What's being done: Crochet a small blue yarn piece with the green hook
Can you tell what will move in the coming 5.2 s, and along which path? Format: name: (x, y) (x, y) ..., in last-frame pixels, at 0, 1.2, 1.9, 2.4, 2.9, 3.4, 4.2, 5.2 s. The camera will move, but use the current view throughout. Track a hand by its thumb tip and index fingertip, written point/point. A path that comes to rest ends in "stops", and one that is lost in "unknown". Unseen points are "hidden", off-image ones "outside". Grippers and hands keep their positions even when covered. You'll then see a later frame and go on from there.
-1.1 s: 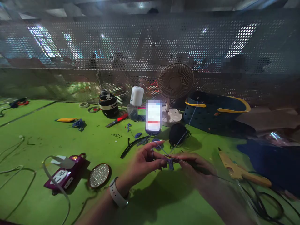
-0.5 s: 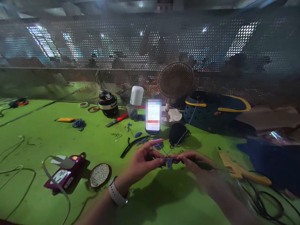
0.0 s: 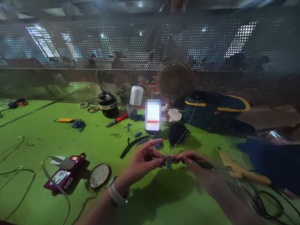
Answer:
green crochet hook: (200, 164) (199, 164) (192, 173) (184, 180) (190, 170) (197, 163) (190, 176) (189, 179)
left hand: (166, 161)/(163, 141) (166, 160)/(163, 141) (166, 157)/(160, 140) (172, 160)/(161, 142) (164, 158)/(160, 139) (168, 162)/(163, 141) (169, 159)/(163, 141) (171, 168)/(168, 146)
right hand: (182, 158)/(179, 158) (181, 158)/(175, 160) (177, 166)/(169, 162) (175, 166)/(168, 160) (178, 165)/(171, 164) (181, 156)/(180, 161) (176, 170)/(169, 162) (175, 175)/(171, 165)

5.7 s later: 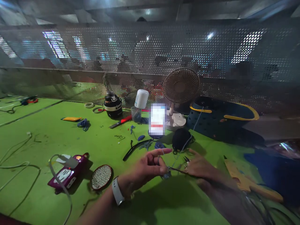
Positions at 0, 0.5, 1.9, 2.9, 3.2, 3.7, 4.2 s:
green crochet hook: (196, 178) (197, 177) (203, 177) (207, 178) (207, 179) (208, 175) (209, 177)
small blue crocheted yarn piece: (166, 174) (175, 172) (175, 169) (173, 173) (172, 175) (174, 173) (175, 174)
left hand: (168, 171)/(171, 151) (177, 174)/(170, 148) (170, 170)/(171, 151) stops
right hand: (196, 183)/(188, 174) (183, 170)/(177, 166) (188, 173)/(182, 166) (193, 168)/(184, 171) (194, 169)/(185, 172) (196, 165)/(187, 169) (198, 168)/(189, 171)

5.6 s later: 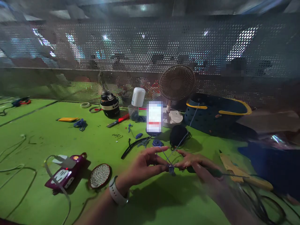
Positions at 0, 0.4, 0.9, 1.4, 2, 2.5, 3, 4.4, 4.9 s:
green crochet hook: (203, 172) (202, 173) (188, 186) (192, 183) (188, 183) (189, 182) (189, 182) hidden (192, 166)
left hand: (168, 170)/(169, 149) (169, 168)/(168, 149) (169, 164)/(164, 144) (170, 162)/(166, 146) (174, 164)/(166, 145) (172, 164)/(164, 141) (171, 167)/(167, 143) (170, 167)/(158, 136) (169, 171)/(156, 140)
right hand: (192, 163)/(185, 167) (186, 163)/(179, 167) (176, 176)/(170, 172) (178, 178)/(174, 169) (178, 175)/(173, 168) (179, 177)/(175, 167) (182, 181)/(176, 170) unknown

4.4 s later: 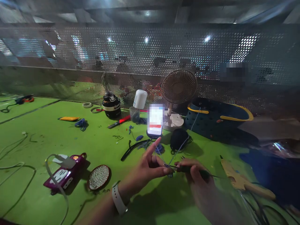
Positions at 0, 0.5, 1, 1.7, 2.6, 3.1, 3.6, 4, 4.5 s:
green crochet hook: hidden (193, 171) (195, 172) (198, 174) (198, 175) (190, 169) (191, 169) (184, 170) (192, 167)
small blue crocheted yarn piece: (170, 173) (168, 176) (165, 181) (164, 185) (162, 183) (166, 181) (166, 181) (169, 180) (172, 172)
left hand: (171, 172)/(159, 139) (169, 175)/(157, 143) (164, 179)/(165, 149) (163, 183)/(170, 152) (162, 181)/(172, 154) (165, 180)/(169, 149) (166, 179)/(170, 149) (169, 181)/(170, 148) (174, 171)/(163, 141)

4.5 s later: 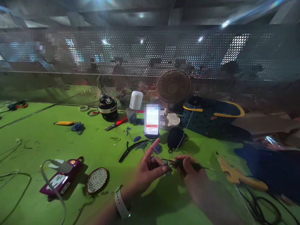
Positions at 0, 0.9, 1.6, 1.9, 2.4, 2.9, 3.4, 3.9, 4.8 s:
green crochet hook: (187, 164) hidden (186, 177) (191, 170) (189, 170) (194, 170) (196, 167) stops
small blue crocheted yarn piece: (168, 170) (168, 169) (166, 172) (162, 168) (168, 170) (168, 168) (169, 165) stops
left hand: (170, 169)/(160, 141) (170, 169)/(158, 140) (167, 168)/(162, 146) (162, 165)/(162, 145) (169, 168)/(160, 142) (167, 165)/(160, 142) (165, 161)/(160, 143) stops

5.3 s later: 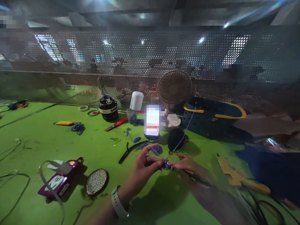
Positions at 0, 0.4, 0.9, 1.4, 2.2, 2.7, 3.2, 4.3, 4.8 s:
green crochet hook: (193, 176) (187, 182) (187, 184) (185, 183) (190, 177) (192, 176) (187, 164) (186, 166) (188, 166)
small blue crocheted yarn piece: (167, 166) (166, 165) (169, 169) (171, 176) (168, 168) (168, 167) (169, 167) (166, 170) (165, 169)
left hand: (165, 161)/(159, 146) (166, 161)/(160, 149) (170, 168)/(160, 146) (171, 173)/(160, 146) (166, 168)/(156, 142) (165, 168)/(156, 141) (166, 169)/(159, 142) (169, 168)/(165, 153) (168, 165)/(164, 162)
right hand: (177, 171)/(174, 171) (173, 178)/(167, 174) (177, 176)/(171, 171) (175, 176)/(171, 174) (183, 179)/(177, 175) (185, 175)/(178, 174) (181, 159)/(179, 160) (180, 159)/(177, 161) (180, 158)/(179, 159)

